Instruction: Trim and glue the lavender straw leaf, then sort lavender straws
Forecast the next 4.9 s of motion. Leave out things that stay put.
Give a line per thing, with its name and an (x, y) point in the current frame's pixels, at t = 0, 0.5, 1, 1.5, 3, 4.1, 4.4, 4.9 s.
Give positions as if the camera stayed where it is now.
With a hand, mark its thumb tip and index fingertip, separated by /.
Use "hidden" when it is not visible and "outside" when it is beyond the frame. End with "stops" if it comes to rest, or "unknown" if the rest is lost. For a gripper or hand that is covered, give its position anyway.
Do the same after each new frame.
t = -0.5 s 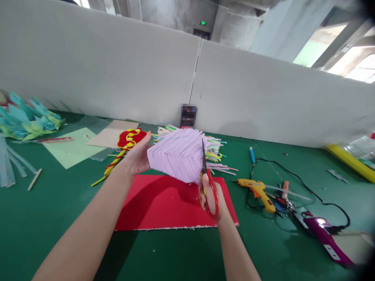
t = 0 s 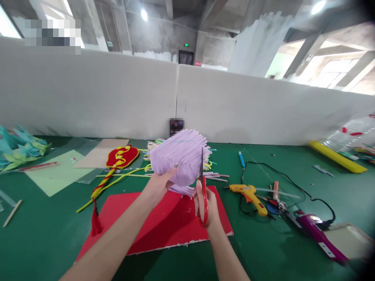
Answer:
left hand: (178, 166)/(175, 156) (172, 161)/(167, 151) (175, 163)/(169, 152) (175, 164)/(169, 152) (175, 163)/(169, 152) (178, 164)/(171, 152) stops
right hand: (198, 182)/(193, 196) (198, 185)/(186, 192) (200, 184)/(189, 192) (200, 184)/(193, 198) (200, 184)/(194, 196) (202, 184)/(197, 199) stops

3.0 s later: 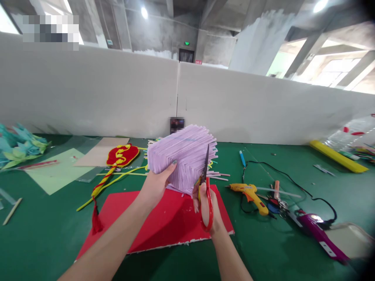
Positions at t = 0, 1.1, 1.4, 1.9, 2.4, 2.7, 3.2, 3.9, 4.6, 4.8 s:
lavender woven straw leaf: (182, 156) (184, 157) (183, 157) (183, 158) (182, 157) (180, 155) (166, 143) (189, 161) (186, 180) (182, 170)
red and yellow handled scissors: (204, 182) (206, 182) (206, 182) (206, 181) (205, 181) (204, 181) (194, 187) (230, 183) stops
left hand: (176, 162)/(170, 150) (179, 163)/(172, 151) (179, 163)/(172, 151) (180, 163)/(173, 151) (178, 162)/(172, 149) (175, 160)/(169, 148) (162, 155)/(160, 146) (179, 175)/(187, 163) (178, 177)/(178, 165) (174, 171)/(175, 161)
right hand: (201, 183)/(196, 194) (204, 183)/(198, 198) (203, 182)/(198, 195) (201, 184)/(199, 198) (199, 184)/(197, 198) (198, 185)/(194, 195) (184, 191)/(188, 194) (209, 179)/(214, 179) (210, 178)/(213, 177) (211, 178)/(212, 175)

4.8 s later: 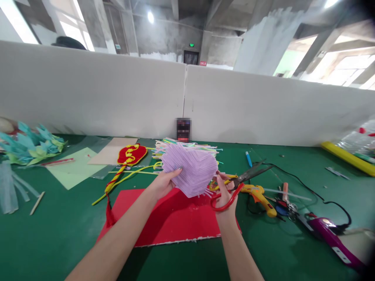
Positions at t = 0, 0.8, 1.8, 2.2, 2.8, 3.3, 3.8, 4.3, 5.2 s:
lavender woven straw leaf: (190, 169) (186, 170) (185, 170) (185, 172) (177, 200) (199, 175) (209, 168) (192, 169) (157, 163)
red and yellow handled scissors: (237, 183) (224, 180) (227, 179) (229, 181) (209, 182) (234, 182) (244, 187) (227, 186) (193, 194)
left hand: (182, 170)/(182, 160) (163, 156)/(171, 153) (161, 156)/(171, 151) (160, 155)/(172, 151) (170, 159)/(182, 168) (172, 159)/(192, 170) (198, 177)/(199, 172) (178, 171)/(179, 166) (152, 168)/(148, 162)
right hand: (218, 177)/(219, 175) (207, 179)/(209, 178) (208, 179)/(209, 178) (214, 177)/(211, 178) (194, 189)/(196, 184) (215, 179)/(216, 174) (222, 178)/(224, 175) (202, 182)/(207, 178) (192, 195)/(182, 206)

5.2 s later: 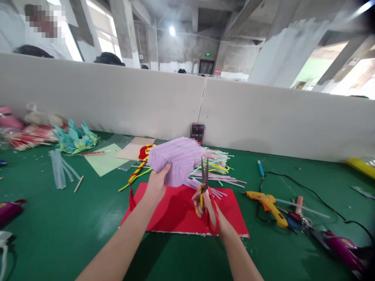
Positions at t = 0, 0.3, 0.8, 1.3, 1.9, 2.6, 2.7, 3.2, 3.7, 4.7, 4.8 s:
lavender woven straw leaf: (176, 160) (171, 161) (182, 169) (185, 172) (184, 172) (184, 172) (184, 172) (183, 171) (186, 173) stops
left hand: (172, 164)/(168, 158) (166, 167)/(163, 160) (178, 173)/(174, 167) (181, 175)/(175, 169) (181, 175)/(175, 168) (182, 175)/(176, 169) (181, 175)/(176, 169) (180, 173)/(176, 168) (181, 174)/(177, 167) stops
right hand: (205, 190)/(195, 200) (203, 195)/(196, 210) (205, 190)/(198, 205) (207, 188)/(199, 203) (207, 190)/(199, 204) (207, 190)/(200, 205) stops

